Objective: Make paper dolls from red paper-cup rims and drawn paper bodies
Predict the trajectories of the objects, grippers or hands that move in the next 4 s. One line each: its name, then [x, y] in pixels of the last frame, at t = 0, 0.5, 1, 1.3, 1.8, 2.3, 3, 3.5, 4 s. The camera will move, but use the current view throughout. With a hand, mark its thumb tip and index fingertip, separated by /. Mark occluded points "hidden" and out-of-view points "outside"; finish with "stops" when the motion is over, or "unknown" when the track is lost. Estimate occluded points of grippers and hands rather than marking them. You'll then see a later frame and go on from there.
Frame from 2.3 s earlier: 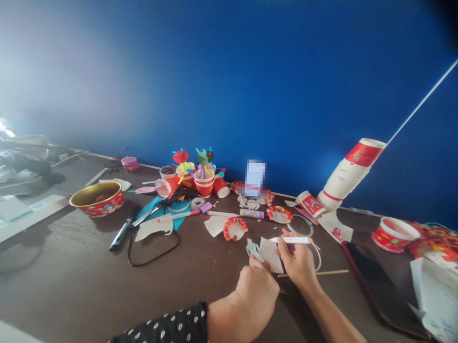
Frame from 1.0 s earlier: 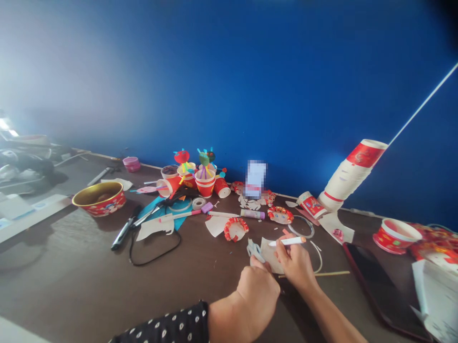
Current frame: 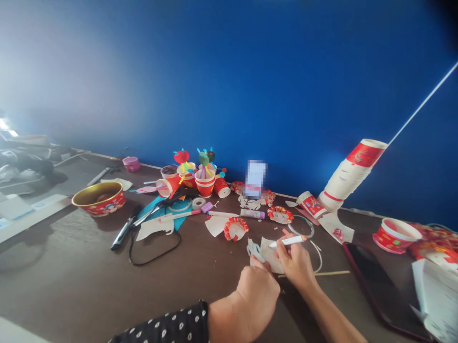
white marker with orange end: [288, 241] [287, 240] [290, 241] [289, 241] [289, 241] [293, 241] [287, 238] [282, 239] [302, 237]
right hand: [279, 240]/[278, 237] [277, 240]/[276, 241] [279, 240]/[278, 239] [278, 241]/[277, 241] [279, 241]/[278, 238] [282, 241]/[280, 238] [278, 241]/[278, 244] [275, 245]/[275, 247] [290, 234]/[285, 234]

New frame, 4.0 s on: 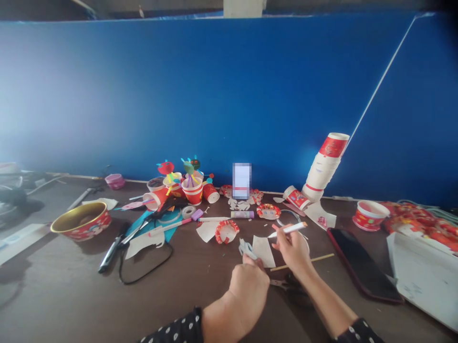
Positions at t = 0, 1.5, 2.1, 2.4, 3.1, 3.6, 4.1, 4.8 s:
white marker with orange end: [288, 230] [282, 246] [282, 245] [283, 245] [288, 240] [293, 240] [285, 241] [283, 242]
piece of white cup paper: [263, 252] [265, 250] [265, 250] [265, 249] [267, 241] [269, 234] [267, 244] [265, 246]
left hand: [255, 274]/[258, 258] [260, 283]/[264, 258] [272, 306]/[269, 283] [280, 309]/[259, 271] [262, 288]/[264, 291] [266, 271]/[263, 275] [261, 270]/[263, 273] [265, 280]/[267, 268]
right hand: [277, 228]/[274, 229] [273, 244]/[272, 236] [272, 244]/[273, 235] [272, 243]/[273, 235] [277, 238]/[279, 232] [280, 234]/[284, 227] [275, 240]/[277, 234] [274, 242]/[274, 249]

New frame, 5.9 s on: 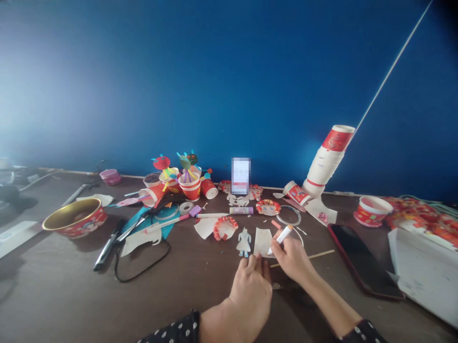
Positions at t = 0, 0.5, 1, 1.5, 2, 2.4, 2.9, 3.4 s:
white marker with orange end: [281, 238] [283, 238] [283, 237] [283, 237] [292, 233] [286, 241] [289, 239] [299, 224]
left hand: [263, 281]/[265, 262] [264, 280]/[265, 262] [265, 280]/[266, 263] [265, 281]/[266, 263] [266, 280]/[267, 264] [267, 279]/[267, 263] [255, 243]/[244, 222] [255, 255]/[263, 245]
right hand: [274, 240]/[272, 243] [274, 240]/[272, 244] [274, 238]/[272, 242] [275, 239]/[274, 246] [283, 228]/[280, 231] [276, 242]/[279, 235] [274, 236]/[277, 229] [296, 225]/[292, 214]

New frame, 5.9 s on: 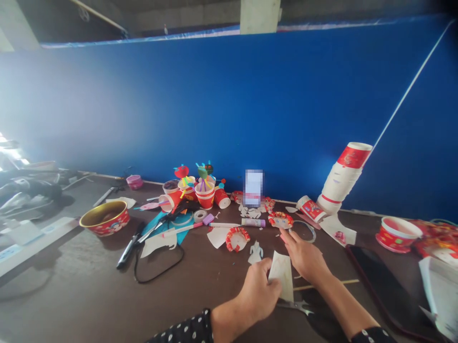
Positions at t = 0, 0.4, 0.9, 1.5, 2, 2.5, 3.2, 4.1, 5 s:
white marker with orange end: hidden hidden [319, 250] hidden hidden [305, 254] [305, 254] [305, 254] hidden
piece of white cup paper: [281, 275] [281, 275] [280, 274] [276, 265] [274, 263] [276, 268] [278, 254] [275, 248] [270, 250]
left hand: [275, 284]/[279, 283] [274, 283]/[280, 282] [274, 281]/[280, 280] [270, 272]/[275, 269] [269, 269]/[274, 265] [270, 262]/[269, 267] [274, 251]/[280, 239] [278, 243]/[278, 234] [273, 232]/[272, 234]
right hand: [289, 242]/[280, 229] [285, 243]/[279, 235] [286, 243]/[282, 243] [286, 243]/[282, 235] [290, 238]/[287, 232] [285, 223]/[290, 210] [286, 220]/[286, 222] [277, 222]/[280, 221] [273, 224]/[276, 226]

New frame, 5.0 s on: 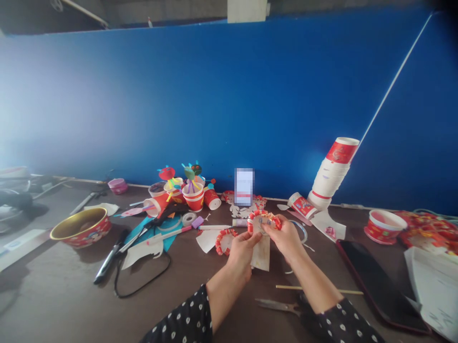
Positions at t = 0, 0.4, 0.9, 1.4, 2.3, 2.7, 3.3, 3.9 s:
red fringed paper-cup rim: [264, 223] [262, 223] [268, 217] [266, 219] [261, 225] [261, 224] [270, 214] [268, 218]
right hand: [264, 224]/[268, 225] [264, 227]/[263, 226] [267, 223]/[272, 229] [266, 224]/[269, 229] [260, 232]/[258, 220] [258, 232]/[259, 221] [269, 219]/[270, 223] [268, 224]/[268, 222]

